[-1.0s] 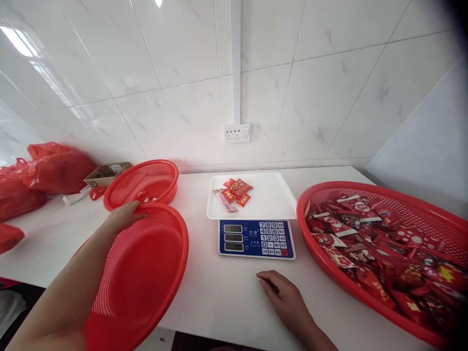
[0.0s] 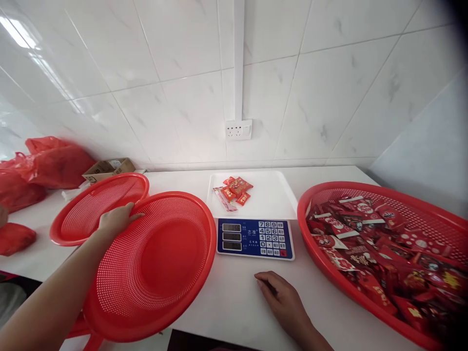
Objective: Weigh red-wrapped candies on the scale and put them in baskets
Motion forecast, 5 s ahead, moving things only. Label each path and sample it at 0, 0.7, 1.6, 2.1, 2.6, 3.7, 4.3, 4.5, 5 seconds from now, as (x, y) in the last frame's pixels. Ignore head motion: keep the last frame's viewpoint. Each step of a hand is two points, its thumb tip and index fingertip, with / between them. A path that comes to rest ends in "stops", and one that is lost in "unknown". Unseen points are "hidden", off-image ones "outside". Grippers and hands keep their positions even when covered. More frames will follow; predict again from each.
red plastic basket: (152, 263) (153, 273) (156, 209) (153, 191) stops
small orange-red candy: (227, 193) (227, 193) (227, 193) (224, 188) (185, 211) (185, 211) (185, 211) (185, 211) hidden
small red candy: (229, 181) (229, 181) (229, 181) (229, 181) (229, 181) (230, 183) (230, 182) (186, 191) hidden
left hand: (146, 212)/(133, 213) (142, 219)/(129, 221) (202, 191)/(202, 182) (221, 190)/(226, 185) (189, 240)/(189, 218) (174, 236)/(187, 222) (179, 233)/(186, 223) (185, 233)/(186, 222) (172, 211)/(173, 203)
right hand: (260, 280)/(254, 280) (260, 282)/(253, 281) (259, 281)/(253, 280) (257, 263)/(251, 260) (250, 203)/(242, 196) (218, 191)/(223, 175) (219, 183)/(220, 184) (179, 186)/(180, 176) (250, 215)/(249, 192)

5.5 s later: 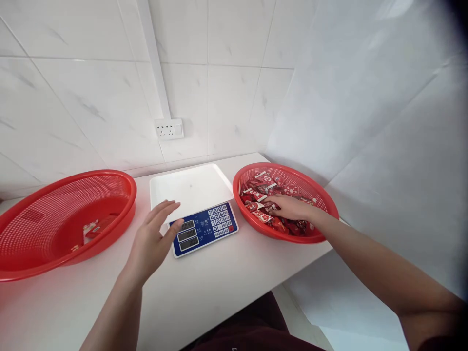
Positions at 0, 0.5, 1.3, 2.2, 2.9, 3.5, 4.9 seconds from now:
red and yellow candy packets: hidden hidden hidden (278, 182) (173, 207) (173, 205) (185, 200)
left hand: (181, 219)/(179, 204) (192, 220)/(195, 208) (182, 221)/(185, 212) (178, 221)/(180, 210) (182, 212)/(170, 193) (171, 209)/(154, 191) (189, 220)/(185, 208)
right hand: (272, 212)/(262, 203) (258, 206)/(245, 191) (260, 194)/(258, 178) (271, 188)/(267, 178) (173, 202)/(166, 189) (182, 182)/(184, 172) (194, 210)/(189, 203)

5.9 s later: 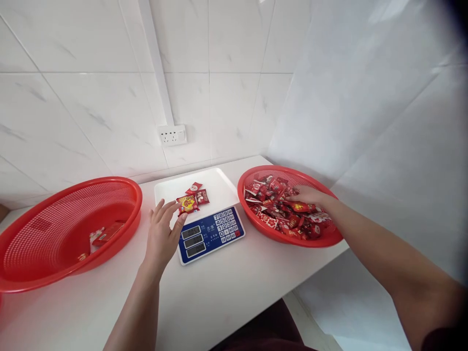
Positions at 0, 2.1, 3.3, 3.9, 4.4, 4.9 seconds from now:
handful of red-wrapped candies: hidden hidden (296, 199) (239, 165) (202, 175) (200, 172)

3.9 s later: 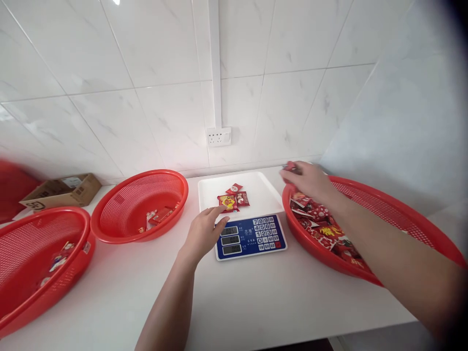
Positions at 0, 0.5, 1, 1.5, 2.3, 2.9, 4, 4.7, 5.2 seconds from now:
handful of red-wrapped candies: (291, 170) (246, 176) (244, 173) (243, 177) (281, 242) (274, 283) (282, 286) (285, 279) (278, 295)
left hand: (225, 218)/(227, 208) (226, 218)/(228, 208) (224, 217)/(226, 207) (224, 217)/(226, 208) (191, 205)/(192, 198) (231, 210)/(234, 203) (250, 202)/(248, 195) (273, 258)/(275, 264) (278, 292)/(277, 279)
right hand: (280, 173)/(284, 176) (241, 174)/(242, 176) (238, 171)/(241, 173) (237, 175)/(239, 178) (285, 237)/(276, 229) (277, 275)/(267, 270) (282, 278)/(269, 276) (296, 284)/(270, 272) (281, 300)/(263, 292)

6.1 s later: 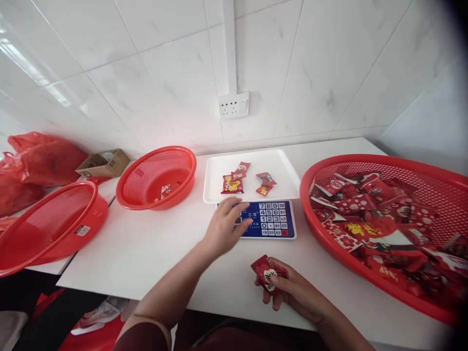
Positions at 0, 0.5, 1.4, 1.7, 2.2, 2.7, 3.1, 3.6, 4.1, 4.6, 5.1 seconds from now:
red and yellow candy packets: (235, 180) (235, 180) (235, 180) (235, 180) (235, 180) (235, 180) (235, 180) (232, 180) (239, 183) (237, 182) (243, 176)
handful of red-wrapped candies: (267, 272) (269, 277) (269, 280) (270, 281) (268, 283) (265, 283) (263, 275) (264, 281) (264, 282) (263, 280) (263, 279)
left hand: (251, 220)/(249, 205) (272, 198)/(265, 178) (261, 180)/(259, 176) (248, 177)/(253, 173) (255, 273)/(262, 262) (254, 276)/(266, 266) (275, 224)/(274, 204) (268, 180)/(258, 169) (247, 176)/(244, 164) (234, 196)/(239, 173) (246, 186)/(243, 168)
right hand: (268, 274)/(257, 270) (271, 283)/(258, 278) (272, 289)/(259, 280) (272, 288)/(259, 280) (271, 293)/(259, 288) (270, 291)/(257, 291) (271, 281)/(257, 279) (273, 290)/(257, 284) (273, 292)/(257, 288) (271, 291)/(256, 285) (269, 286)/(254, 281)

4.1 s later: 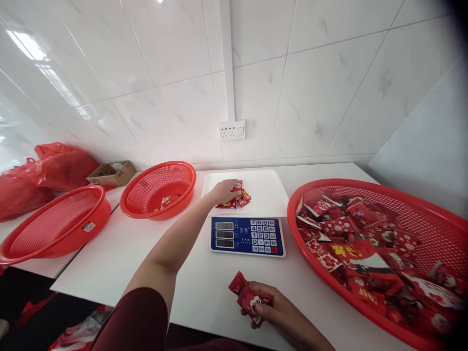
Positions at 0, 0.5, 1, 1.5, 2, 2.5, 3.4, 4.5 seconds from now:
red plastic basket: (159, 189) (159, 189) (159, 189) (159, 189) (155, 192) (147, 183) stops
red plastic basket: (55, 224) (55, 224) (55, 224) (55, 224) (55, 224) (49, 226) (149, 268) (150, 288)
handful of red-wrapped candies: (248, 295) (248, 294) (247, 292) (247, 292) (246, 288) (247, 286) (246, 289) (247, 291)
left hand: (241, 193)/(240, 182) (227, 210)/(233, 190) (239, 201)/(238, 185) (201, 233)/(199, 217) (160, 215)/(161, 205) (79, 228)/(62, 227) (144, 211)/(145, 199) (136, 229)/(121, 235)
right hand: (254, 304)/(242, 302) (253, 303)/(241, 298) (252, 299)/(239, 295) (251, 298)/(240, 293) (252, 291)/(243, 287) (252, 289)/(244, 285) (251, 294)/(241, 287) (251, 297)/(239, 285)

